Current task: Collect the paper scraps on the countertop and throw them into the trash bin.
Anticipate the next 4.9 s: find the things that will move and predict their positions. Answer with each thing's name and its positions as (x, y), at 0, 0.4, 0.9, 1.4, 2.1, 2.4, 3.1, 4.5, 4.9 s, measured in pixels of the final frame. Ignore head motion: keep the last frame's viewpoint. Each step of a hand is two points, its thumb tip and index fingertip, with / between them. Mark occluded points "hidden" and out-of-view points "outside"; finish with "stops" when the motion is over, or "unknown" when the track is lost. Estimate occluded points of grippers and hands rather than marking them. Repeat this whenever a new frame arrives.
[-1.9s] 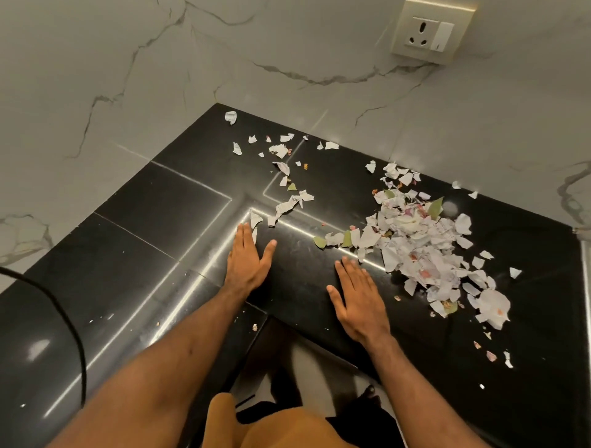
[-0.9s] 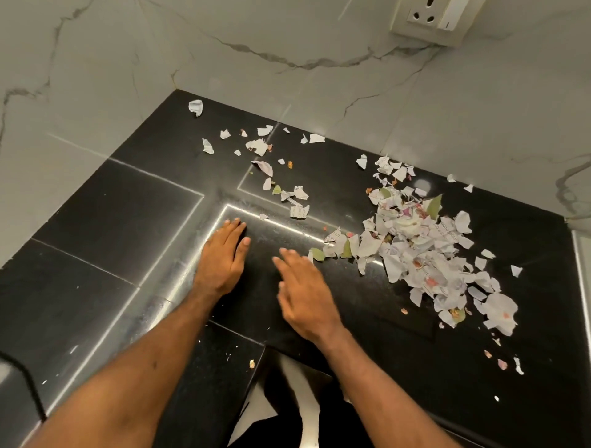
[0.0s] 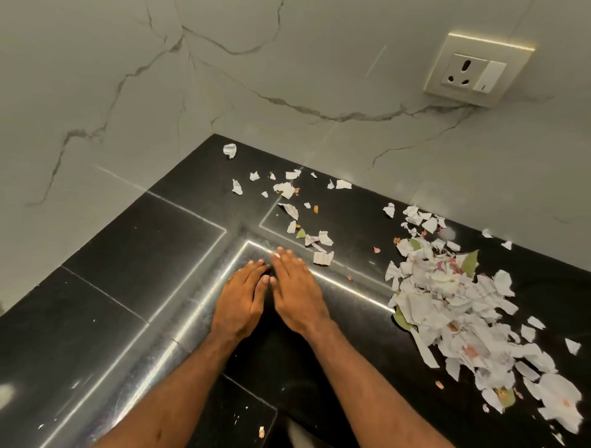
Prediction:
pile of torn paper scraps: (457, 314) (450, 306) (456, 274) (456, 274) (456, 274) (456, 274) (458, 270) (433, 252) (431, 250)
left hand: (264, 277)/(268, 264) (276, 262)/(271, 257) (305, 259)/(294, 253) (290, 209)/(272, 206) (297, 207)/(292, 195) (291, 212)/(282, 202) (324, 221)/(308, 207) (321, 168)/(298, 168) unknown
right hand: (275, 276)/(277, 252) (305, 250)/(327, 232) (311, 262)/(316, 243) (304, 244)/(310, 236) (322, 240)/(323, 234) (301, 239)/(298, 221) (361, 223)/(388, 209) (302, 218)/(305, 203) unknown

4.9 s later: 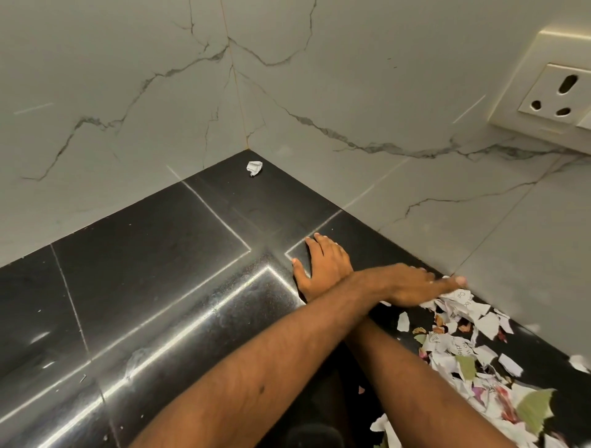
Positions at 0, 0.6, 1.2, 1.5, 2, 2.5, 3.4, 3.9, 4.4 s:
pile of torn paper scraps: (470, 358) (468, 351) (468, 351) (468, 351) (468, 351) (468, 351) outside outside outside
crumpled white paper scrap: (254, 168) (254, 168) (254, 168) (254, 166) (262, 173) (294, 191) (375, 239) (375, 239) (394, 264)

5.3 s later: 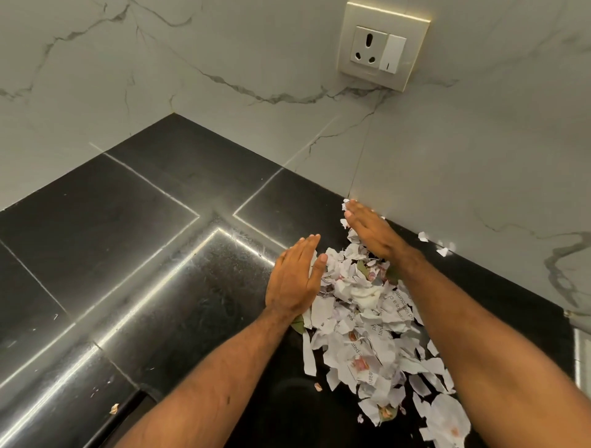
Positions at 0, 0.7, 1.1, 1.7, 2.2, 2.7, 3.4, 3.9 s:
pile of torn paper scraps: (368, 328) (358, 350) (356, 362) (367, 368) (370, 366) (367, 370) (374, 381) (380, 391)
left hand: (323, 255)/(316, 234) (316, 252)/(314, 234) (315, 251)/(315, 236) (331, 270)/(334, 251) (328, 272)/(329, 257) (330, 264)/(329, 251) (306, 327)/(296, 294) (324, 352)/(309, 310)
right hand: (347, 213)/(349, 202) (339, 213)/(348, 199) (328, 235)/(345, 218) (397, 253)/(413, 243) (425, 252)/(430, 239) (402, 254)/(392, 247) (503, 342)/(492, 325) (468, 379)/(471, 351)

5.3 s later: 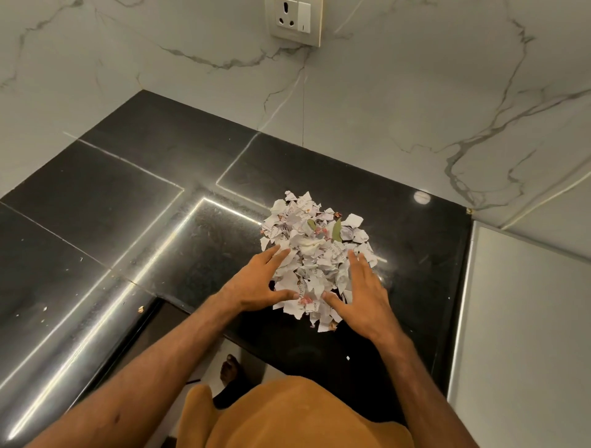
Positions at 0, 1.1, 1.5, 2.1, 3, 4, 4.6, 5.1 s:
pile of torn paper scraps: (314, 259) (316, 249) (319, 234) stops
handful of paper scraps: hidden (315, 291) (313, 289) (315, 290) (319, 285) (297, 248) (89, 402) outside
left hand: (300, 296)/(288, 247) (303, 318)/(306, 254) (312, 312)/(312, 254) (307, 298)/(314, 258) (305, 278)/(308, 279) (281, 253)/(283, 255) (89, 407)/(91, 398) outside
right hand: (320, 292)/(352, 246) (325, 325)/(333, 254) (313, 305)/(319, 253) (329, 302)/(320, 258) (331, 285)/(330, 291) (303, 254)/(305, 255) (116, 380)/(116, 379) outside

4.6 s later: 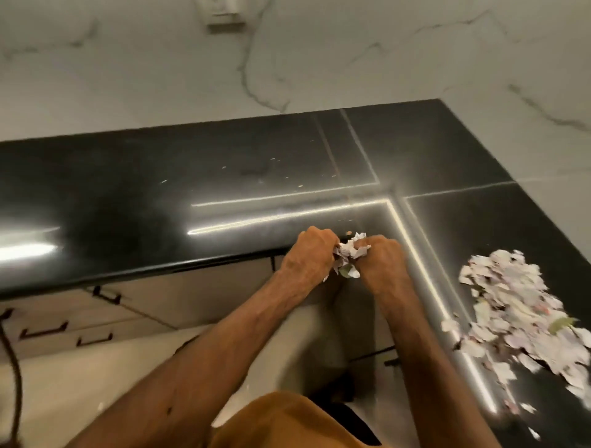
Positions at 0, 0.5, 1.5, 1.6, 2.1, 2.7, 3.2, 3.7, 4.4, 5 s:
handful of paper scraps: (349, 255) (171, 333) (181, 371) (183, 372) (183, 374) (156, 386) hidden hidden hidden hidden
left hand: (327, 258)/(328, 254) (161, 343)/(169, 338) (174, 378)/(176, 370) (177, 379)/(178, 372) (189, 381)/(179, 368) (202, 370)/(190, 336) (324, 337)/(339, 298) (405, 354)/(431, 308) (449, 339)/(463, 295) (467, 337)/(460, 302)
right hand: (351, 258)/(347, 258) (186, 326)/(181, 327) (182, 371)/(187, 369) (184, 374)/(185, 369) (191, 379)/(181, 361) (193, 366)/(190, 329) (325, 324)/(339, 293) (424, 352)/(437, 320) (471, 365)/(476, 334) (539, 353)/(573, 345)

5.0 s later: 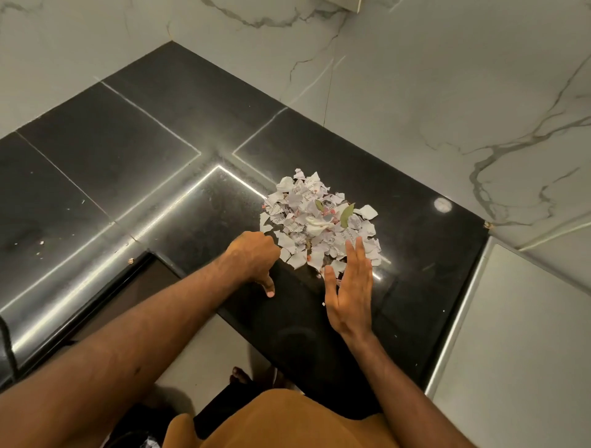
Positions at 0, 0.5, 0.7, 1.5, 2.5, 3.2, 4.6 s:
pile of torn paper scraps: (319, 224) (304, 228) (298, 235) (300, 249) (297, 256) (296, 267) (292, 266)
handful of paper scraps: hidden hidden hidden hidden hidden (283, 242) (276, 205)
left hand: (280, 287)/(268, 255) (273, 219)/(250, 207) (273, 227)/(248, 208) (281, 230)/(254, 208) (288, 253)/(269, 209) (273, 257)/(280, 231) (266, 214)/(259, 220)
right hand: (330, 262)/(348, 236) (334, 215)/(339, 199) (324, 225)/(324, 205) (295, 201)/(284, 199) (297, 258)/(292, 214) (293, 266)/(295, 242) (283, 208)/(284, 207)

